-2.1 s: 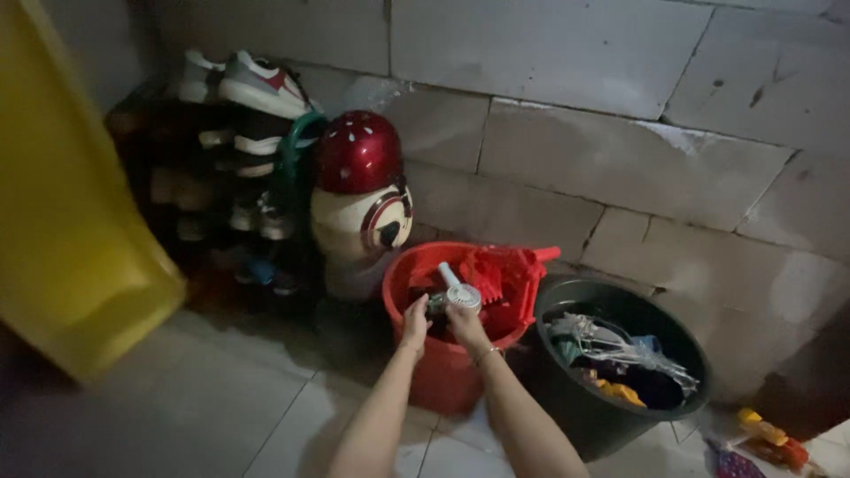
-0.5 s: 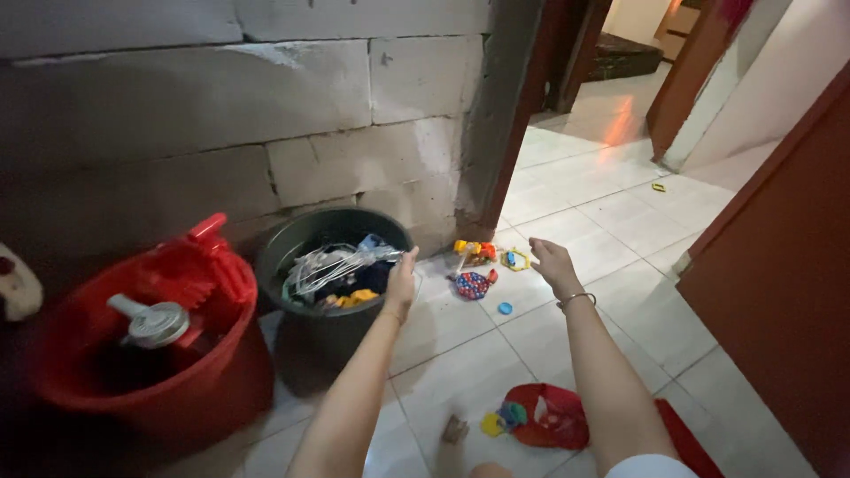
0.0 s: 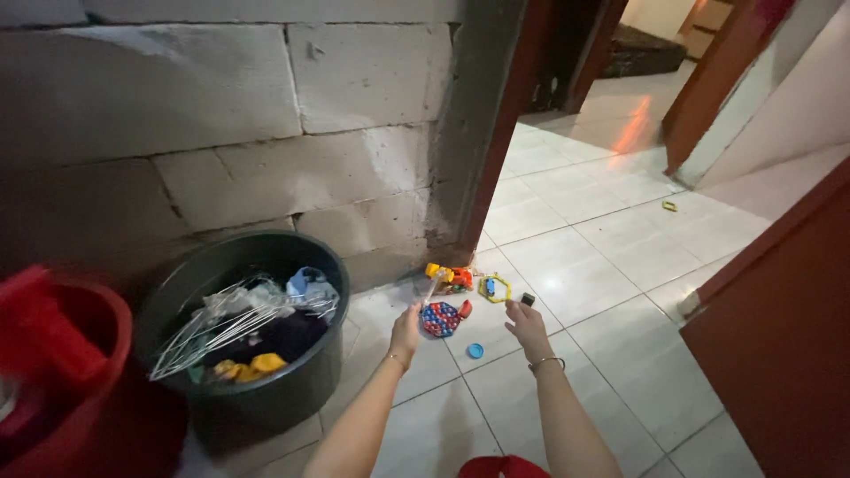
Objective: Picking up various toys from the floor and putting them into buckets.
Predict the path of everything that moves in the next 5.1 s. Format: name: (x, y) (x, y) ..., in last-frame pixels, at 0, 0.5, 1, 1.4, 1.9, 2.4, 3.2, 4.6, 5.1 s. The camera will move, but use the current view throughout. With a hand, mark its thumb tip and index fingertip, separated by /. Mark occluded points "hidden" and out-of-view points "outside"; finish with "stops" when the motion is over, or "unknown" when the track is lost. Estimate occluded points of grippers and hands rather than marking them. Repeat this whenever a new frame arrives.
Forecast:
red and blue pop-it toy: (440, 319) (440, 319) (440, 319) (446, 314) (445, 320) (437, 366) (414, 295) outside outside
left hand: (412, 305)/(422, 304) (425, 316)/(428, 327) (432, 335)/(433, 337) (433, 329)/(426, 325) (436, 334)/(427, 326) (427, 375)/(418, 374) (394, 307)/(385, 289) outside outside
right hand: (515, 302)/(506, 301) (502, 312)/(496, 312) (462, 334)/(464, 334) (459, 330)/(462, 332) (455, 342)/(460, 339) (453, 383)/(456, 383) (442, 316)/(444, 315) outside (6, 353)/(30, 336)

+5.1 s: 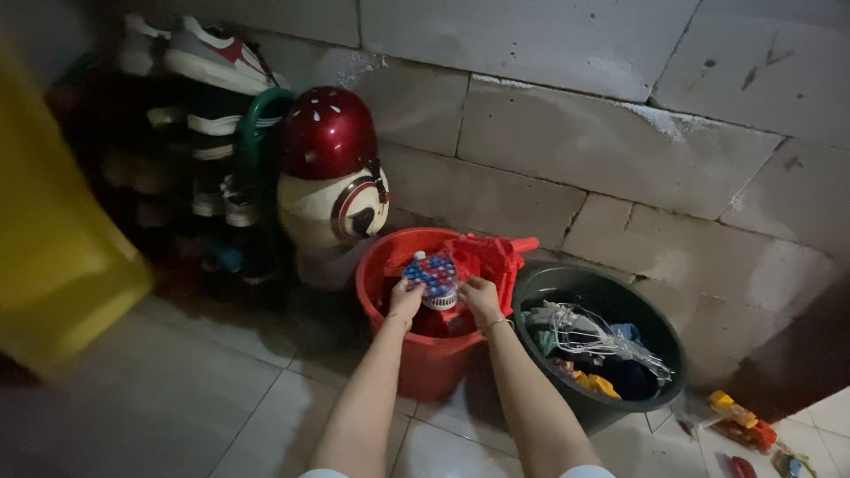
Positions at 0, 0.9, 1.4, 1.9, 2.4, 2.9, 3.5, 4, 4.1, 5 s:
small blue round lid: outside outside outside outside outside outside outside outside outside (717, 357)
left hand: (424, 283)/(423, 279) (592, 283)/(570, 257) (826, 415)/(794, 381) outside/(787, 461) outside outside outside outside outside (708, 354)/(703, 354)
right hand: (461, 280)/(465, 274) (704, 314)/(700, 305) outside outside outside outside outside outside outside (740, 370)/(736, 365)

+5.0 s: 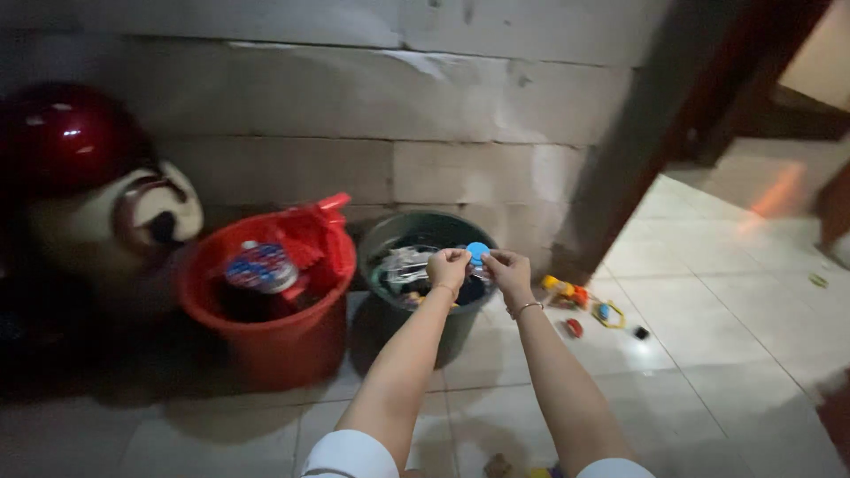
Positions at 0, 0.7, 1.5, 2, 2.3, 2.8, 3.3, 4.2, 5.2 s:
small blue round lid: (477, 252) (295, 267) hidden hidden hidden hidden hidden hidden hidden
left hand: (469, 252)/(467, 254) (282, 269)/(282, 268) (256, 292)/(262, 297) (249, 232)/(252, 223) (374, 204)/(379, 189) (544, 252)/(549, 248) (541, 297)/(539, 300) (549, 362)/(548, 354) (543, 361)/(544, 372)
right hand: (484, 255)/(485, 253) (301, 263)/(300, 264) (275, 303)/(268, 284) (331, 240)/(335, 233) (469, 215)/(470, 208) (612, 276)/(609, 273) (591, 313)/(590, 315) (574, 335)/(589, 324) (561, 362)/(561, 366)

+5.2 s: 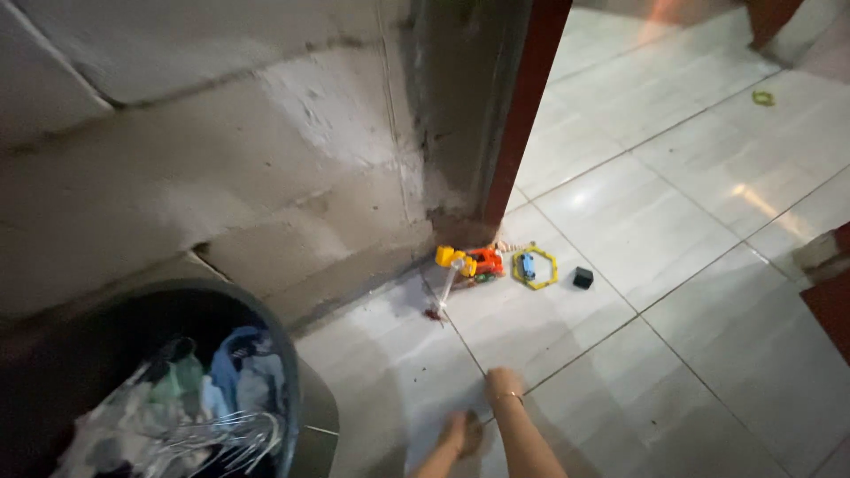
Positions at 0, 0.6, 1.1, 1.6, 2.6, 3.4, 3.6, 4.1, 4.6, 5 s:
small red toy car: hidden (463, 398) outside outside hidden hidden hidden hidden hidden hidden
left hand: (467, 400)/(475, 409) (455, 425)/(463, 424) outside outside outside outside outside outside outside outside
right hand: (494, 383)/(496, 385) (452, 421)/(488, 410) unknown

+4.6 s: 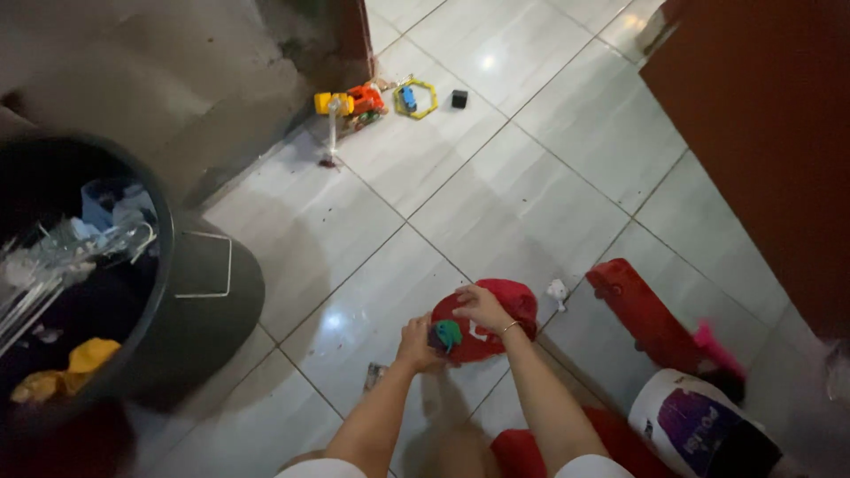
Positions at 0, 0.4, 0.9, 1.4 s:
colorful toy keys on a ring: (442, 337) (440, 318) (441, 317) (405, 267)
left hand: (450, 362)/(427, 309) (426, 334)/(424, 302) (425, 319)/(423, 309) (391, 266)/(389, 263)
right hand: (454, 313)/(455, 292) (445, 326)/(439, 290) (450, 315)/(443, 301) (407, 270)/(413, 263)

